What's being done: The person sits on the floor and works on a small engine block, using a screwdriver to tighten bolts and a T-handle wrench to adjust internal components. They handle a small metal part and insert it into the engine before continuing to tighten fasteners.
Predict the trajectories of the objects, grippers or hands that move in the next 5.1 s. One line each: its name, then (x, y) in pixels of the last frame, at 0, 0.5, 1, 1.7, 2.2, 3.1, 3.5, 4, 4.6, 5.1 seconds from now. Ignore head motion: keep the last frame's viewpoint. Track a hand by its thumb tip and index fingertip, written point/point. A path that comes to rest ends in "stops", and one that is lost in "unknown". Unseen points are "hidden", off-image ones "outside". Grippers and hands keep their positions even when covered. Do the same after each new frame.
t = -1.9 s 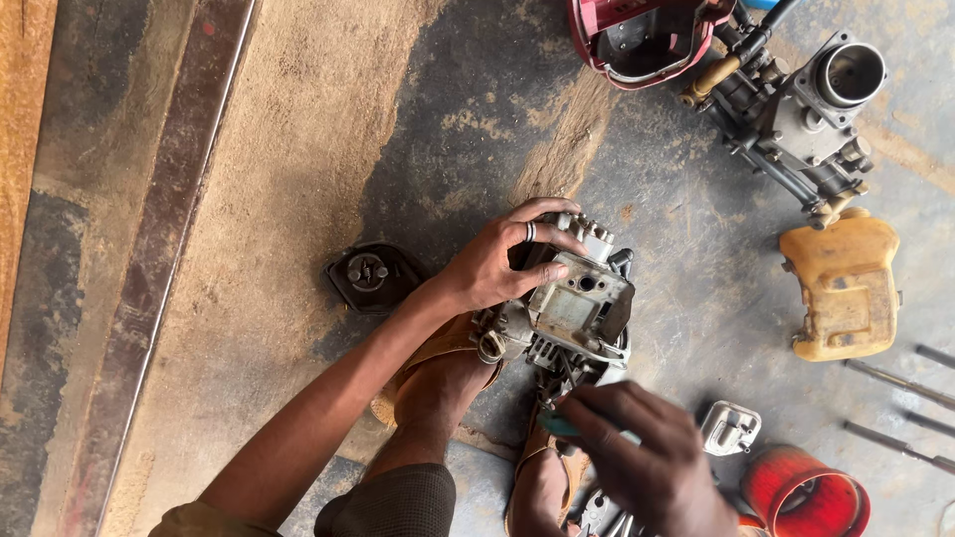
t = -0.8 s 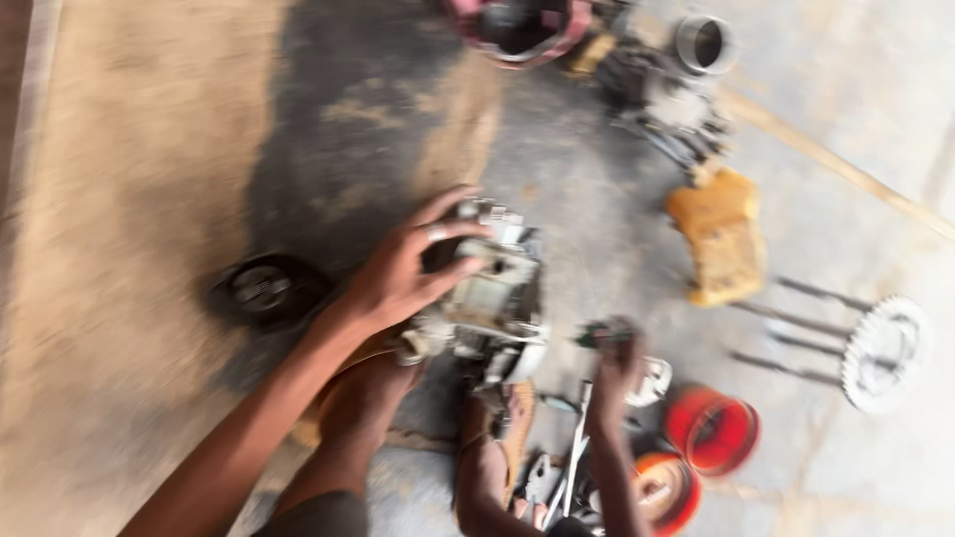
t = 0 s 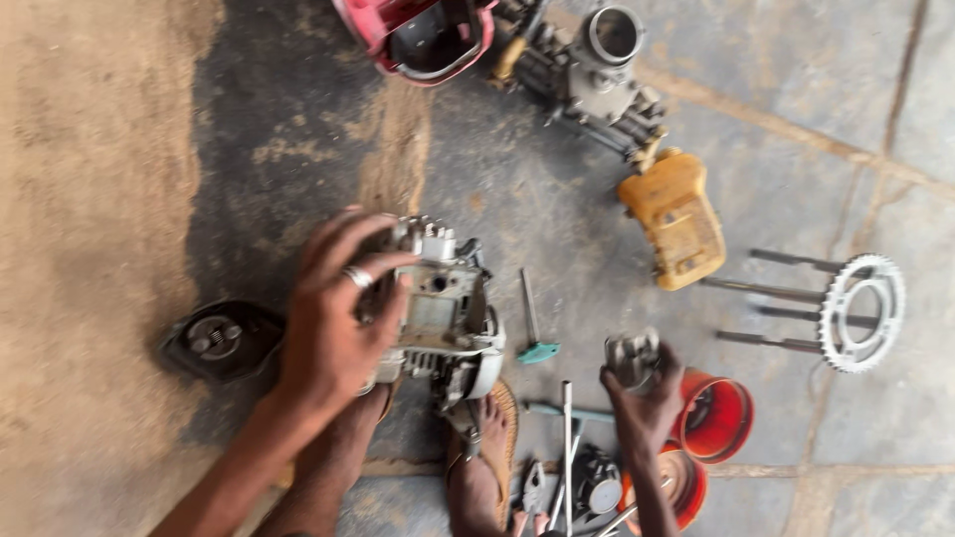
small silver metal cover: (633, 359) (167, 397) (295, 313) (291, 318) (254, 316) (278, 302) (279, 315) (288, 321) (301, 309) (315, 311)
left hand: (408, 281)/(410, 265) (477, 321)/(473, 270) (439, 305)/(434, 260) (432, 304)/(412, 255) (431, 309)/(427, 257) (429, 330)/(428, 258) (437, 331)/(430, 267) (437, 335)/(437, 269) (439, 335)/(440, 263) (441, 339)/(444, 267)
right hand: (604, 370)/(659, 341) (465, 376)/(494, 268) (466, 305)/(473, 262) (455, 297)/(464, 264) (451, 295)/(463, 261) (458, 304)/(458, 278) (470, 299)/(467, 283) (454, 288)/(493, 308) (460, 286)/(491, 306) (466, 284)/(488, 300)

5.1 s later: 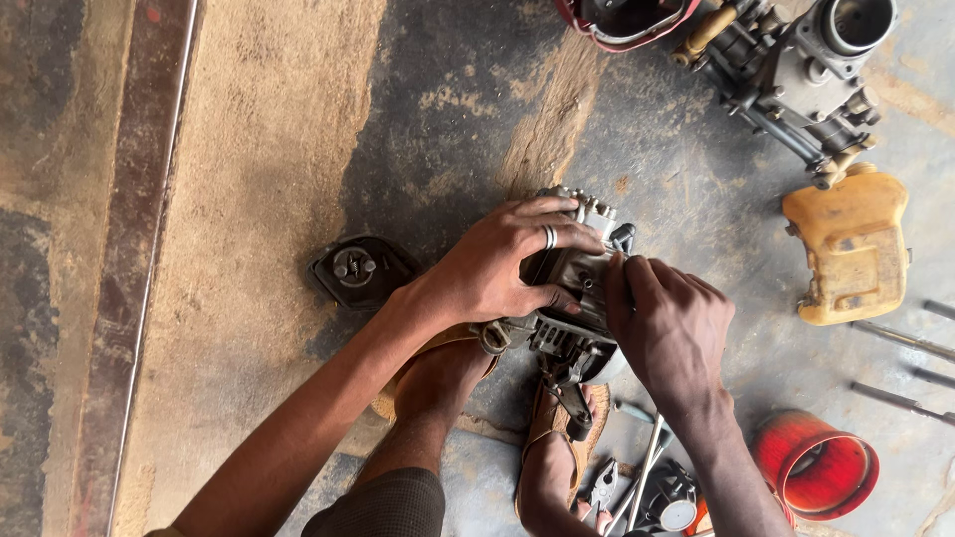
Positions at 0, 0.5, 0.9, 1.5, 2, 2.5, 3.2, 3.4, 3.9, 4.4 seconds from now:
teal T-handle wrench: (632, 359) (632, 359) (632, 359) (632, 359) hidden hidden hidden hidden hidden (651, 335)
small silver metal cover: (589, 283) (591, 284) (590, 285) (591, 287) (585, 276) (585, 278) (583, 271) (580, 272) (582, 270) (610, 275)
left hand: (574, 322)/(596, 249) (574, 319)/(599, 246) (570, 318)/(594, 243) (572, 322)/(594, 246) (572, 313)/(594, 247) (575, 313)/(597, 246) (571, 312)/(594, 246) (569, 311)/(596, 251) (570, 312)/(596, 245) (581, 288)/(589, 250)
right hand: (611, 271)/(629, 292) (616, 266)/(631, 282) (616, 296)/(620, 285) (607, 277)/(625, 285) (586, 300)/(576, 278) (573, 283)/(600, 272) (591, 304)/(579, 279) (582, 284)/(582, 273) (584, 288)/(584, 275) (645, 364)/(651, 323)

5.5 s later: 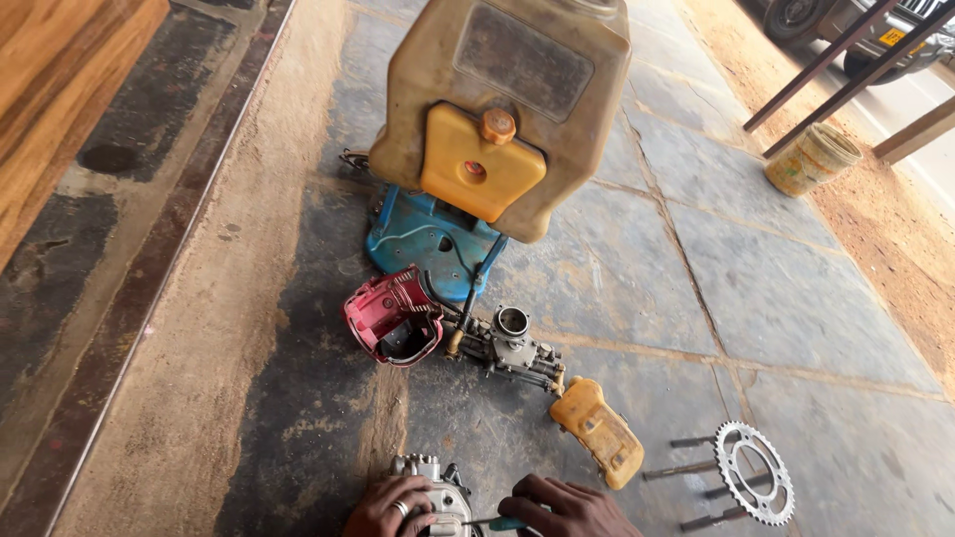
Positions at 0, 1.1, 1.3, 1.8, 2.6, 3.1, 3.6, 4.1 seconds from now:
teal T-handle wrench: (498, 522) (477, 516) (479, 519) (475, 532) outside outside outside outside
small engine block: (428, 512) outside outside outside (430, 535) stops
left hand: (432, 513)/(425, 507) (433, 532)/(437, 518) (431, 535)/(435, 521) (430, 531)/(436, 513) (431, 522)/(434, 496) stops
right hand: (520, 525)/(509, 509) (500, 532)/(487, 498) (505, 531)/(489, 498) outside/(464, 516) outside/(458, 521) outside/(457, 533) outside/(445, 520) outside/(461, 516)

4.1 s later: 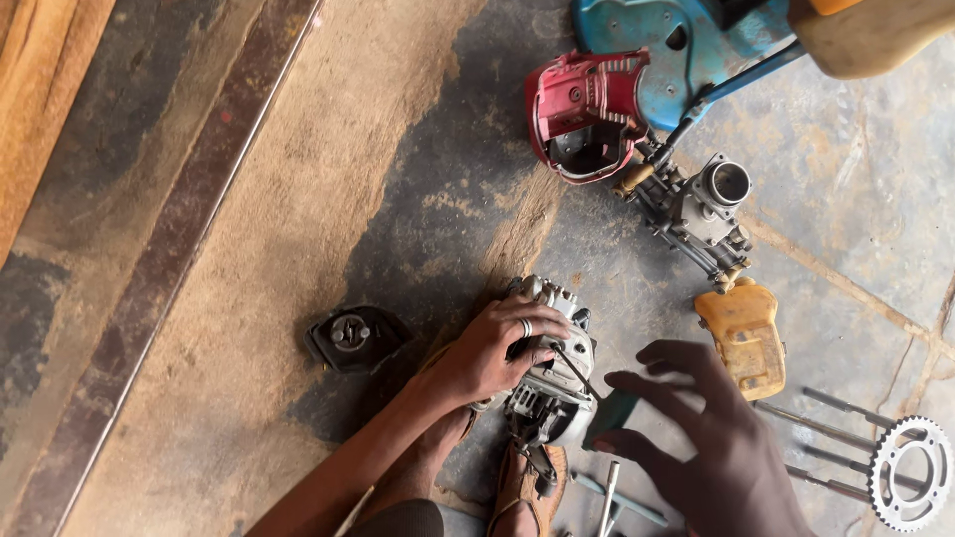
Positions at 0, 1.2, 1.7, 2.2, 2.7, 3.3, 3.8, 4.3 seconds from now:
teal T-handle wrench: (606, 409) (604, 408) (605, 406) (605, 408) (608, 404) (604, 406) (600, 395) (629, 395)
right hand: (613, 439)/(621, 388) (612, 441)/(615, 389) (611, 438)/(610, 384) (600, 452)/(586, 385) (606, 401)/(590, 359) (593, 419)/(581, 369) (594, 415)/(580, 372) (619, 410)/(635, 355)

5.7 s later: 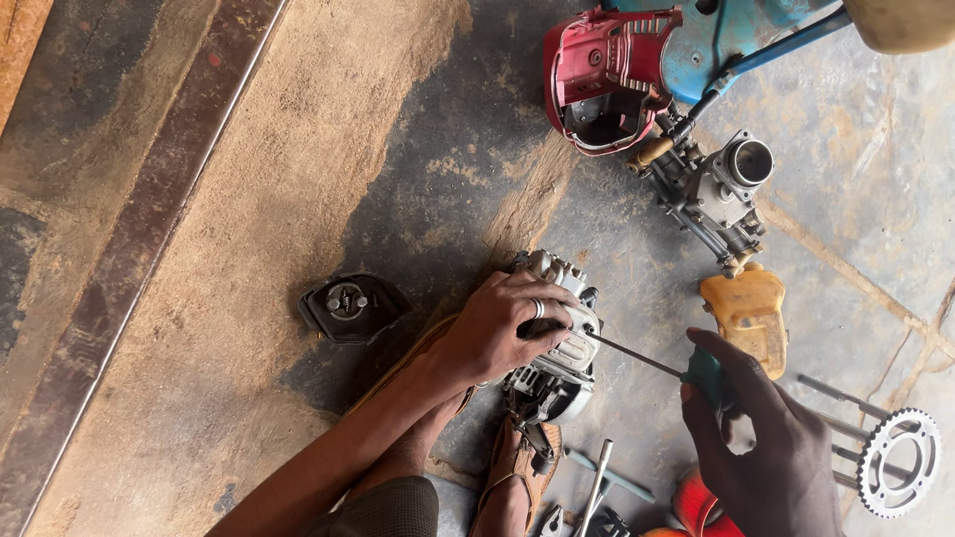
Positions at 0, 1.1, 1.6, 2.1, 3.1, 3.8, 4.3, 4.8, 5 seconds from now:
teal T-handle wrench: (689, 377) (654, 395) (658, 399) (641, 400) (663, 366) (682, 382) (660, 394) (621, 374) (626, 390)
small silver metal cover: (571, 339) (571, 341) (570, 341) (571, 339) (574, 336) (574, 337) (575, 336) (545, 342) (532, 344)
small engine block: (554, 348) (554, 348) (553, 348) (554, 346) (557, 343) (556, 344) (558, 343) (532, 347) (521, 344)
left hand: (566, 338)/(563, 325) (566, 337)/(565, 323) (565, 337)/(565, 326) (565, 336)/(564, 325) (565, 335)/(566, 323) (566, 336)/(567, 324) (569, 331)/(570, 320) (541, 384)/(561, 296) (525, 383)/(562, 305)
right hand: (685, 391)/(697, 332) (662, 402)/(682, 357) (663, 407)/(664, 358) (659, 422)/(658, 377) (667, 391)/(668, 340) (704, 410)/(650, 366) (649, 407)/(669, 363) (637, 421)/(606, 340) (630, 439)/(621, 365)

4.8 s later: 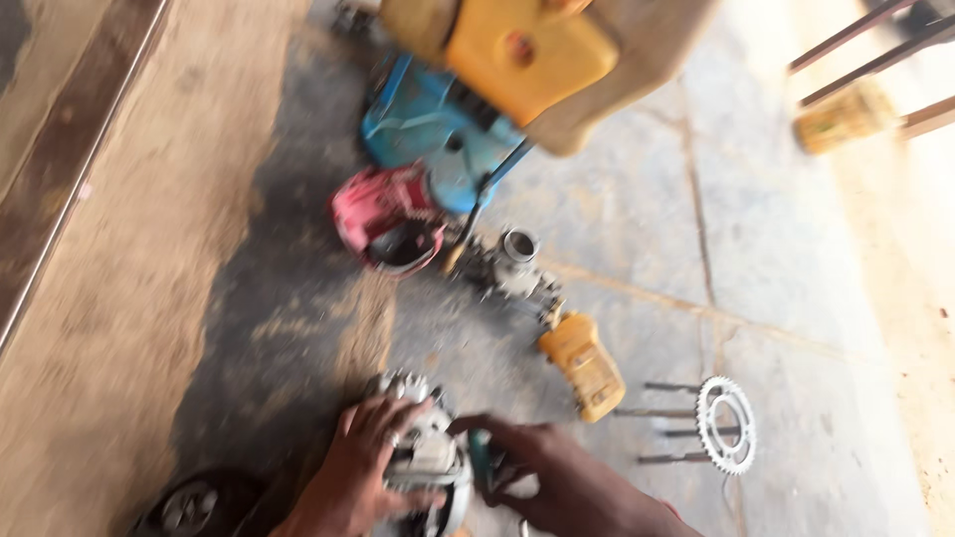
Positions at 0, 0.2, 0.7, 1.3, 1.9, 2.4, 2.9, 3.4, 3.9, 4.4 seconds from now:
teal T-handle wrench: (477, 455) (474, 472) hidden hidden hidden hidden hidden (469, 424) (485, 432) (490, 433)
small silver metal cover: (425, 450) (421, 456) (414, 448) hidden hidden hidden hidden (440, 430) (448, 421) (453, 427)
small engine block: (415, 461) (410, 461) (408, 440) (402, 431) (394, 412) (403, 420) (409, 442) (429, 448) (437, 436) (441, 440)
left hand: (436, 493)/(425, 400) (430, 498)/(434, 406) (421, 445)/(424, 401) (425, 460)/(426, 397) (402, 422)/(403, 393) (421, 454)/(418, 381) (428, 467)/(422, 379) (452, 472)/(449, 387) (462, 467)/(449, 377) (463, 473)/(451, 382)
right hand: (506, 491)/(454, 430) (495, 515)/(459, 451) (468, 482)/(466, 469) (438, 466)/(461, 447) (443, 422)/(463, 430) (458, 414)/(455, 401) (454, 421)/(452, 405) (481, 432)/(486, 424) (521, 455)/(509, 449) (506, 450)/(484, 433)

